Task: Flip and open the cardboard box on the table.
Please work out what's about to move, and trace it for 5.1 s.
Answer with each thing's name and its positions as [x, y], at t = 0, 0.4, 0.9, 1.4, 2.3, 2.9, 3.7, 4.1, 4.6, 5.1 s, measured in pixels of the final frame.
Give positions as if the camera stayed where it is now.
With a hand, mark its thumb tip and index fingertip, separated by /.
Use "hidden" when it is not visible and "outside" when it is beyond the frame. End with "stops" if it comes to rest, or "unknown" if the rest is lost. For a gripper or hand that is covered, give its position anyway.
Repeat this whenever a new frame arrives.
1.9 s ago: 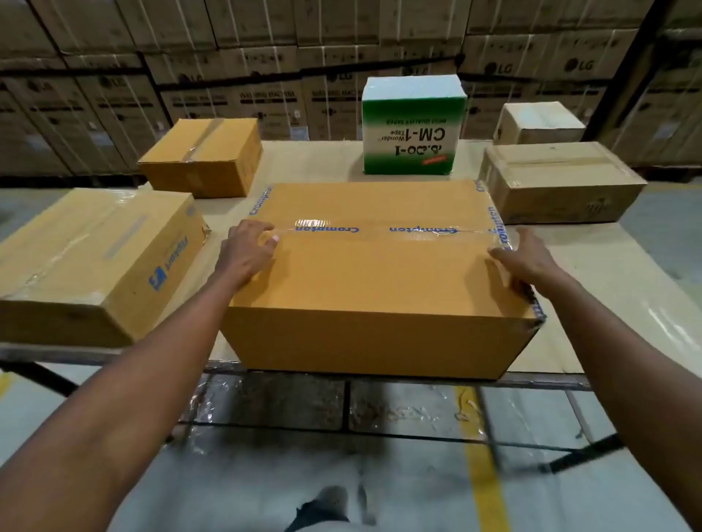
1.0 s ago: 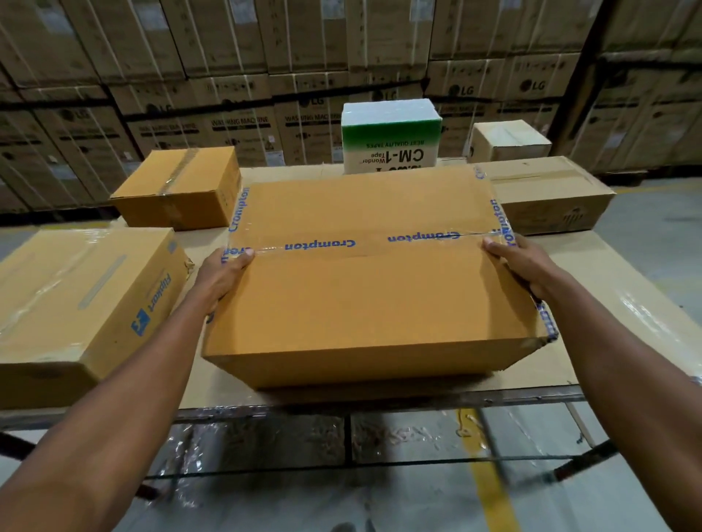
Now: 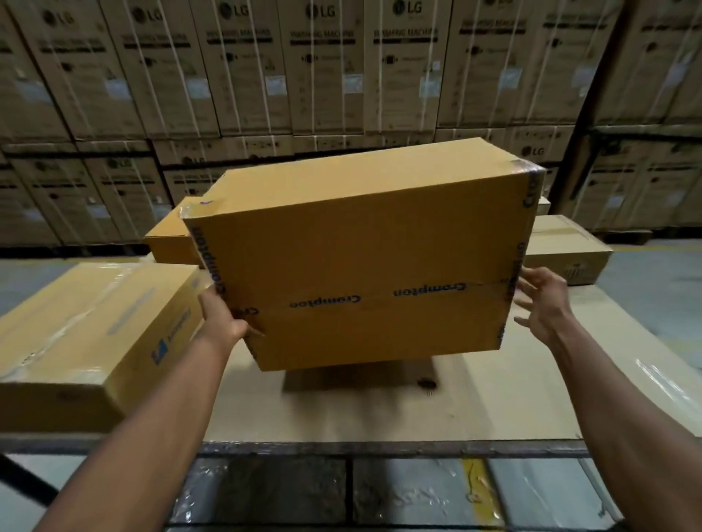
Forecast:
large Crompton-taped cardboard box: [367, 258] [390, 236] [389, 284] [392, 330] [389, 341] [392, 352] [386, 357] [387, 356] [389, 359] [399, 356]
left hand: [222, 276]/[241, 273] [252, 293]/[264, 299] [251, 337]/[260, 335] [243, 358]/[257, 365] [233, 350]/[241, 359] [234, 371]/[228, 377] [233, 376]/[234, 377] [234, 375]/[235, 376] [293, 340]/[289, 318] [283, 302]/[255, 291]
right hand: [526, 266]/[507, 269] [528, 284]/[510, 282] [521, 347]/[513, 335] [540, 383]/[528, 382] [538, 344]/[521, 349] [542, 366]/[529, 364] [547, 370]/[536, 363] [544, 368]/[536, 361] [488, 332]/[491, 316] [513, 309]/[539, 293]

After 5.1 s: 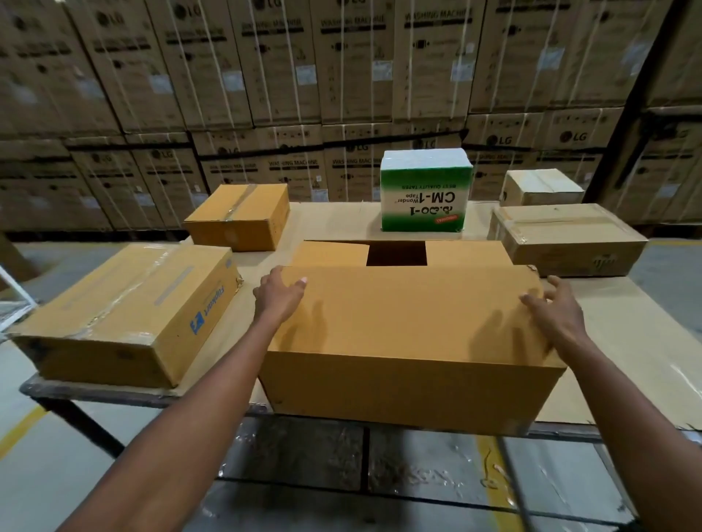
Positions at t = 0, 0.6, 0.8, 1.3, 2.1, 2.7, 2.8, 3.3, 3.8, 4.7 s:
large Crompton-taped cardboard box: [408, 332] [388, 347] [390, 357] [398, 371] [396, 353] [398, 346] [398, 346] [401, 347] [399, 354] [405, 335]
left hand: [303, 279]/[279, 268] [200, 312]/[217, 301] [209, 347]/[247, 355] [282, 420]/[284, 391] [386, 350]/[388, 331] [375, 310]/[353, 276] [357, 298]/[332, 263] [295, 310]/[271, 290] [295, 323]/[267, 298] [340, 337]/[330, 314]
right hand: [521, 291]/[549, 277] [646, 334]/[617, 339] [633, 397]/[608, 380] [562, 464]/[555, 433] [406, 345]/[405, 328] [390, 309]/[411, 300] [407, 301]/[429, 283] [496, 318]/[530, 297] [499, 338]/[544, 316] [502, 350]/[524, 326]

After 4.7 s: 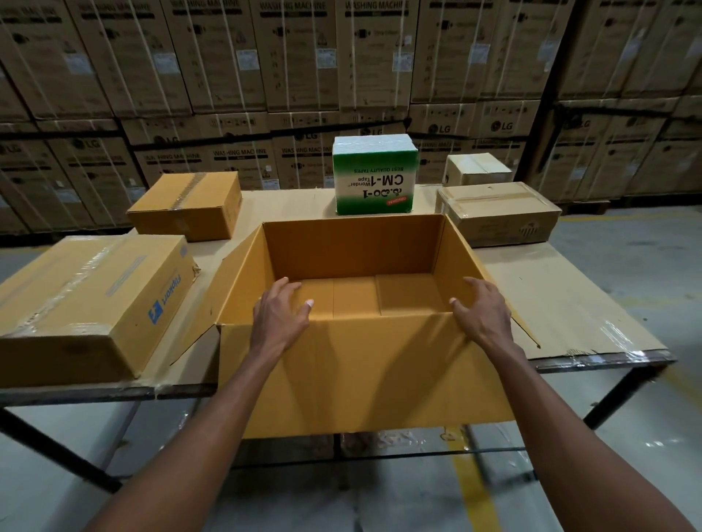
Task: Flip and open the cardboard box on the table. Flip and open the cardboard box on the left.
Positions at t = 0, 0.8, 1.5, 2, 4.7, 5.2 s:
left hand: [310, 302]/[299, 283] [213, 351]/[212, 341] outside [16, 298]/[23, 294] unknown
right hand: [451, 299]/[467, 278] [312, 325]/[313, 306] [71, 314]/[82, 303] [103, 295]/[118, 281] unknown

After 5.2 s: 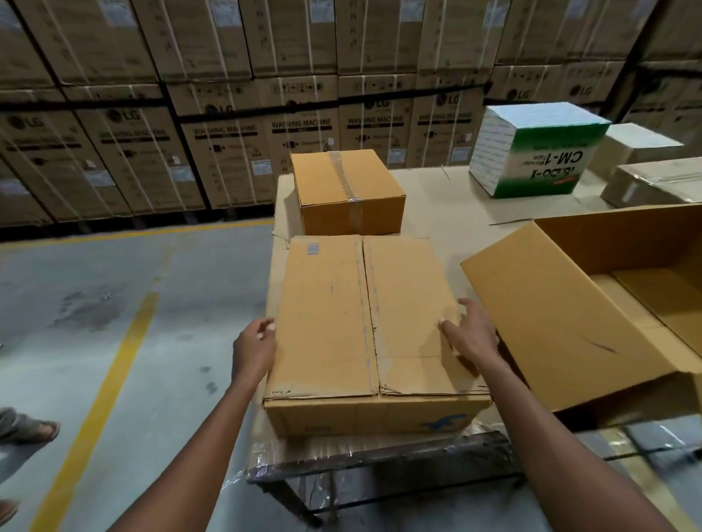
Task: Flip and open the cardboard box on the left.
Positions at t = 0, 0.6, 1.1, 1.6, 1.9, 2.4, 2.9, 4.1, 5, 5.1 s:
tan Flipkart cardboard box: [371, 335] [371, 335] [366, 334] [337, 332] [348, 334] [362, 333] [365, 333] [365, 348] stops
left hand: [271, 322]/[272, 319] [372, 384]/[374, 323] [354, 338]/[372, 303] [192, 314]/[188, 302] [244, 347]/[224, 330] [325, 343]/[324, 330] [332, 340]/[323, 328] [264, 420]/[255, 438] [343, 354]/[341, 356] [346, 345]/[343, 346]
right hand: [439, 319]/[457, 304] [370, 361]/[395, 319] [384, 331]/[404, 313] [363, 371]/[370, 329] [372, 352]/[378, 316] [515, 307]/[528, 269] [520, 367]/[526, 355] [433, 425]/[423, 427] [357, 333]/[362, 310] [366, 329]/[371, 305]

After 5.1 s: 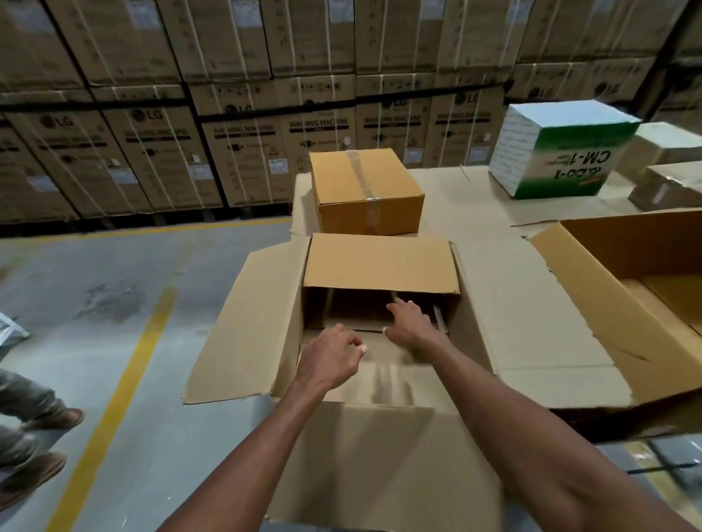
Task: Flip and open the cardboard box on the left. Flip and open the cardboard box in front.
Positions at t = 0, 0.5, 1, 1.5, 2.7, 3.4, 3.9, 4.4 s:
tan Flipkart cardboard box: [381, 346] [383, 341] [378, 342] [385, 343] [417, 331] stops
left hand: [366, 344]/[361, 345] [371, 319]/[363, 293] [360, 316]/[353, 297] [357, 314]/[352, 301] [223, 318]/[232, 313] [183, 234]/[188, 232] [240, 177]/[246, 177] [297, 154]/[304, 153]
right hand: [385, 329]/[389, 305] [400, 275]/[404, 227] [398, 264]/[399, 224] [389, 264]/[399, 233] [270, 331]/[268, 318] [209, 236]/[209, 229] [266, 186]/[269, 181] [308, 166]/[316, 162]

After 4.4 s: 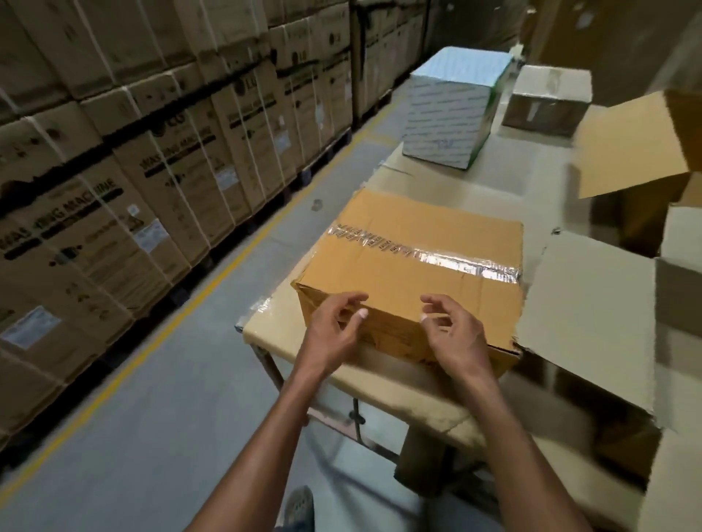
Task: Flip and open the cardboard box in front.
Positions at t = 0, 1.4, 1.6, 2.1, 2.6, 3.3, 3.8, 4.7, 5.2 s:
orange Eveready cardboard box: [411, 274] [411, 274] [411, 274] [374, 275] [378, 263] [408, 194] [408, 199] [374, 267] [365, 256]
left hand: [363, 309]/[365, 295] [305, 250]/[294, 235] [323, 243]/[324, 223] [306, 237]/[317, 231] [304, 219]/[296, 217] [285, 191]/[296, 197] [296, 207]/[314, 220] [281, 234]/[291, 252] [260, 208]/[272, 227]
right hand: [424, 315]/[423, 295] [420, 286]/[452, 280] [409, 273]/[433, 265] [430, 274]/[461, 275] [443, 264]/[461, 269] [475, 267]/[490, 244] [485, 261]/[481, 257] [458, 318]/[446, 316] [474, 318]/[461, 290]

